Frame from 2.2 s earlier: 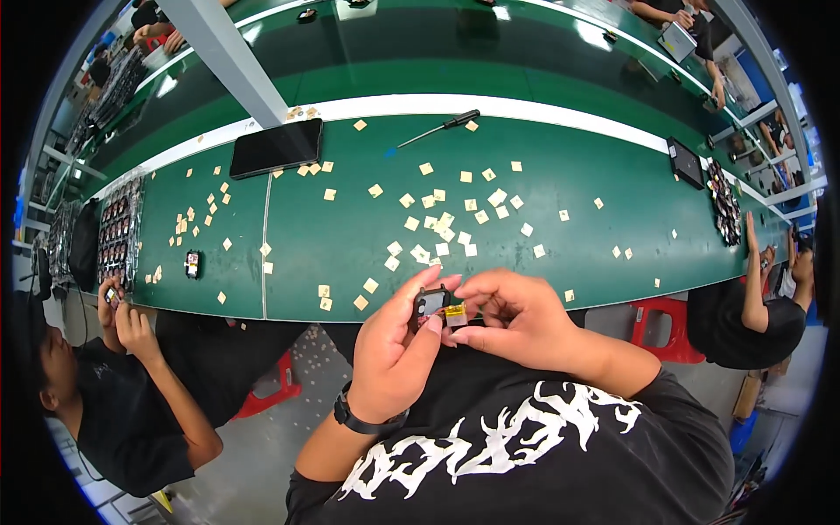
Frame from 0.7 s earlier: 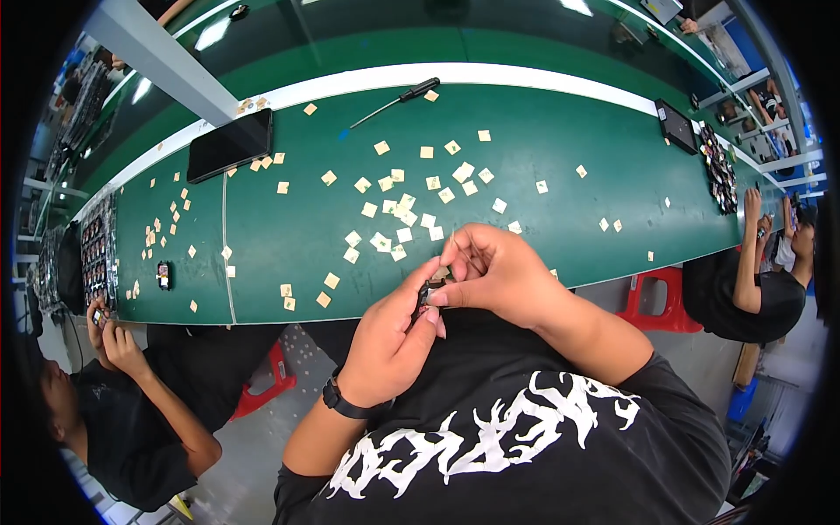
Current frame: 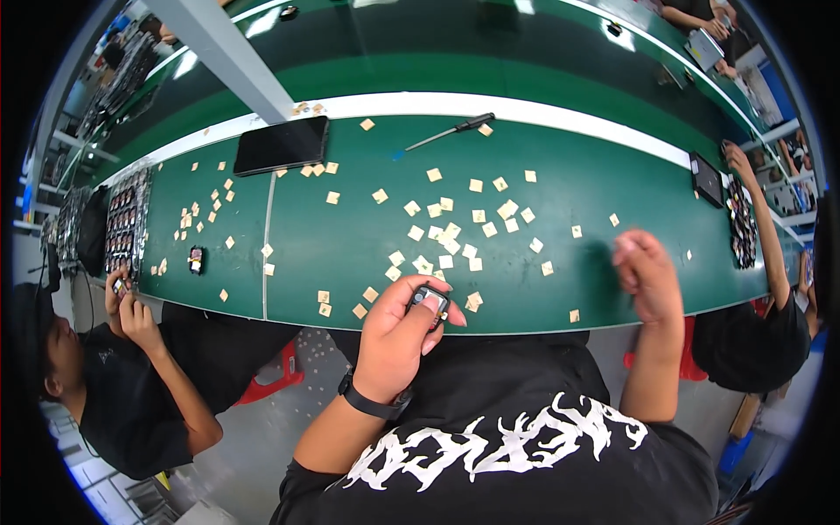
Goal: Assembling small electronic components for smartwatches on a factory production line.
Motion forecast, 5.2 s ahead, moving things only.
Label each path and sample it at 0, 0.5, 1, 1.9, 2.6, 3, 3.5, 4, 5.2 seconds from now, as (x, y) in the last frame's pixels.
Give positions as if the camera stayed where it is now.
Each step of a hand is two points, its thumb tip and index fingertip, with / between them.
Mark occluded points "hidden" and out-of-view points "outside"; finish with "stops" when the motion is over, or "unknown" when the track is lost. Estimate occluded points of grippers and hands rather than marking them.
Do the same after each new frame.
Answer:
black smartwatch case with battery: (429, 303) (292, 261) (200, 257) (167, 293) hidden hidden hidden hidden hidden
black smartwatch case with battery: hidden hidden hidden hidden hidden hidden (738, 203) (747, 241) (451, 304)
left hand: (430, 299)/(444, 288) (303, 264)/(297, 236) (216, 270)/(207, 257) (270, 184)/(297, 165) (421, 342)/(434, 336) (415, 266)/(439, 273) (373, 193)/(409, 187) (451, 212)/(487, 217) (445, 309)/(453, 277)
right hand: (626, 242)/(621, 240) (715, 218)/(732, 220) (715, 202)/(726, 203) (723, 209)/(732, 194) (719, 224)/(726, 218) (724, 218)/(722, 219) (739, 210)/(742, 207) (737, 233)/(736, 222) (488, 315)/(506, 311)

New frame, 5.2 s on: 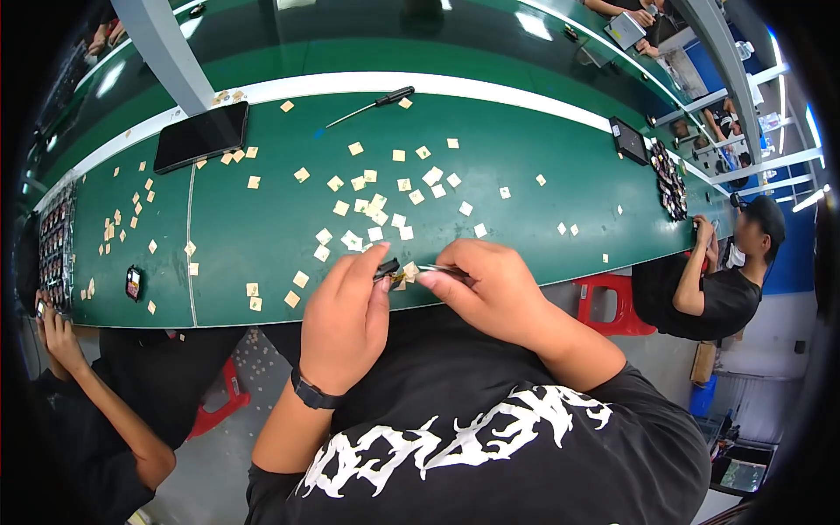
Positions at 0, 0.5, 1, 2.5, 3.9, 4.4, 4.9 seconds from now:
black smartwatch case with battery: (388, 272) (377, 270) (365, 272) (365, 272) (141, 268) stops
black smartwatch case with battery: hidden hidden hidden hidden (630, 158) (415, 254) (390, 251)
metal tweezers: (441, 270) (398, 268) (412, 281) hidden hidden hidden (446, 251)
left hand: (382, 281)/(386, 245) (372, 283)/(369, 238) (366, 286)/(372, 244) (371, 291)/(374, 244) (205, 227)/(191, 200) (414, 255)/(417, 235) (392, 256)/(385, 239)
right hand: (428, 282)/(445, 276) (409, 276)/(409, 267) (400, 305)/(392, 272) (373, 273)/(377, 262) (629, 178)/(630, 167) (481, 283)/(475, 271) (440, 260)/(458, 269)

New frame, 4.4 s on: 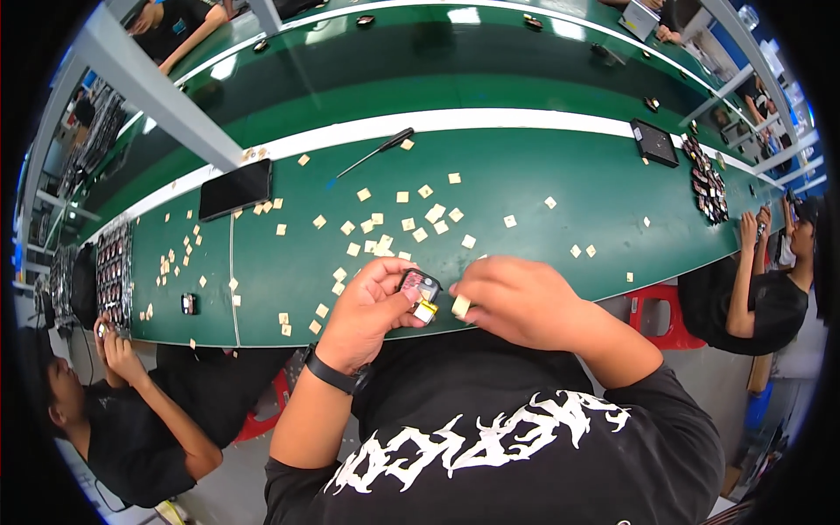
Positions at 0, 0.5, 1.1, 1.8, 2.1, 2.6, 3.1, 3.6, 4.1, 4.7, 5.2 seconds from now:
black smartwatch case with battery: (419, 287) (397, 284) (393, 287) (386, 289) (387, 288) (387, 290) (380, 292) (385, 296) (326, 284) (363, 295) (368, 321)
metal tweezers: hidden (447, 283) (416, 287) (422, 288) (414, 286) (435, 271) (421, 262) hidden hidden hidden hidden
left hand: (415, 289)/(421, 269) (400, 289)/(392, 274) (392, 291)/(385, 279) (388, 291)/(378, 282) (391, 294)/(379, 284) (389, 304)/(376, 291) (381, 304)/(372, 289) (382, 300)/(380, 280) (317, 302)/(313, 261) (354, 317)/(350, 267) (347, 354)/(350, 290)
right hand: (476, 313)/(466, 304) (440, 292)/(460, 299) (425, 296)/(425, 290) (415, 296)/(410, 286) (406, 291)/(402, 286) (400, 284)/(413, 279) (390, 291)/(403, 288) (451, 287)/(450, 278) (711, 219)/(721, 210) (714, 208)/(716, 199) (718, 211)/(720, 201)

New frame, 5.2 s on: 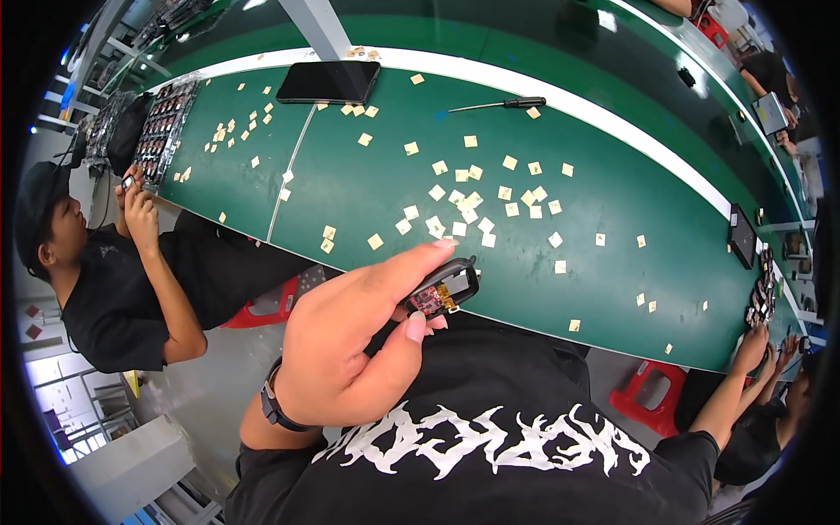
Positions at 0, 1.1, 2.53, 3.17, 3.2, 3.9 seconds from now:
black smartwatch case with battery: (442, 289) (396, 249) (421, 318) (422, 330) (422, 330) (431, 331)
metal tweezers: hidden (746, 321) (511, 398) (448, 368) stops
left hand: (402, 315)/(438, 246) (368, 257)/(374, 219) (394, 336)/(435, 278) (400, 351)/(442, 290) (401, 352)/(444, 289) (402, 339)/(442, 292)
right hand: (756, 330)/(762, 322) (743, 324)/(748, 319) (479, 387)/(558, 366) (490, 372)/(486, 354) (488, 374)/(482, 355) (490, 375)/(479, 360)

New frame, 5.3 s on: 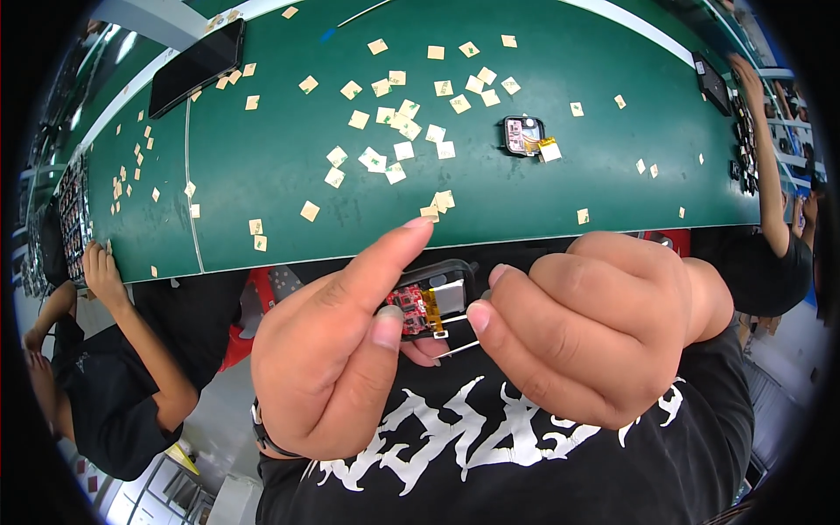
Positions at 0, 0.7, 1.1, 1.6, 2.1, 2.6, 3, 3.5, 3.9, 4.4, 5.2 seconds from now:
black smartwatch case with battery: (428, 299) (346, 271) (311, 260) (157, 217) (136, 219) (136, 219) (136, 219) (136, 219) (136, 219) hidden hidden
black smartwatch case with battery: (522, 135) (522, 135) (532, 136) (495, 168) (411, 204) (406, 186) (413, 191) (403, 182) stops
metal tweezers: (461, 333) hidden hidden hidden (449, 234) (450, 189) (438, 187) (463, 209) (458, 185) (442, 182) (461, 152)
left hand: (377, 313)/(406, 220) (332, 279)/(331, 218) (293, 294)/(287, 211) (151, 216)/(147, 215) (334, 205)/(335, 141) (406, 198)/(409, 156) (405, 200)/(414, 164) (397, 198)/(408, 155) (386, 193)/(401, 151) (400, 187)/(406, 157) (395, 197)/(397, 154)
right hand: (520, 315)/(500, 304) (571, 195)/(565, 165) (539, 160)/(545, 101) (502, 198)/(500, 140) (446, 236)/(421, 170) (470, 207)/(468, 188) (479, 211)/(461, 192) (451, 216)/(446, 178) (446, 197)/(439, 174) (436, 190)/(430, 187) (409, 174)/(425, 176)

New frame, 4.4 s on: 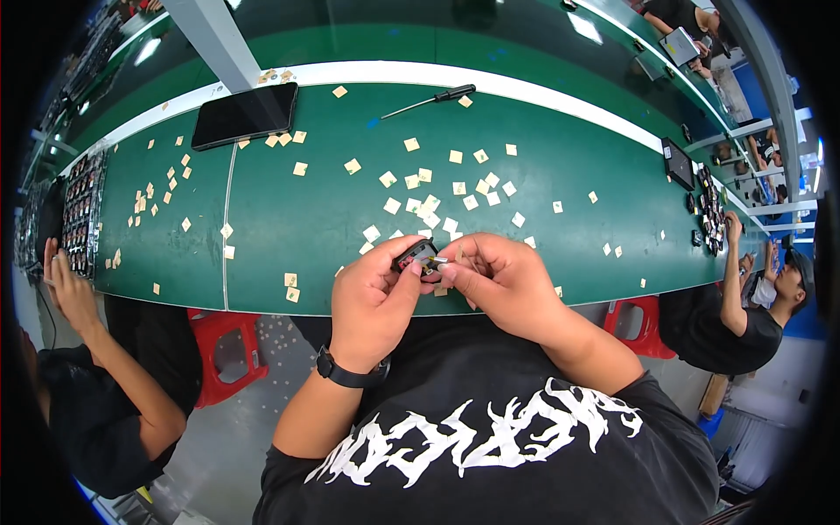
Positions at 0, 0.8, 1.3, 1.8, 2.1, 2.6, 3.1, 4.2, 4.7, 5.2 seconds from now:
black smartwatch case with battery: (417, 259) (417, 255) (439, 278) (490, 328) (497, 329) (316, 266) (174, 233) (182, 239) stops
black smartwatch case with battery: hidden hidden hidden hidden hidden hidden (685, 215) (622, 204) (401, 266) (407, 274)
metal tweezers: (453, 262) (467, 240) (506, 262) (562, 295) (557, 304) hidden hidden hidden (466, 261) (473, 266)
left hand: (419, 264)/(424, 239) (412, 271)/(416, 236) (429, 299)/(437, 247) (475, 342)/(495, 281) (483, 345)/(509, 286) (314, 274)/(312, 243) (169, 229)/(157, 232) (235, 319)/(226, 289) (413, 283)/(398, 231) (419, 282)/(412, 252)
right hand: (448, 269)/(442, 266) (426, 254)/(436, 256) (445, 282)/(453, 275) (508, 330)/(493, 316) (502, 338)/(510, 329) (590, 264)/(588, 253) (679, 220)/(690, 217) (617, 221)/(630, 197) (457, 289)/(458, 261) (471, 279)/(481, 269)

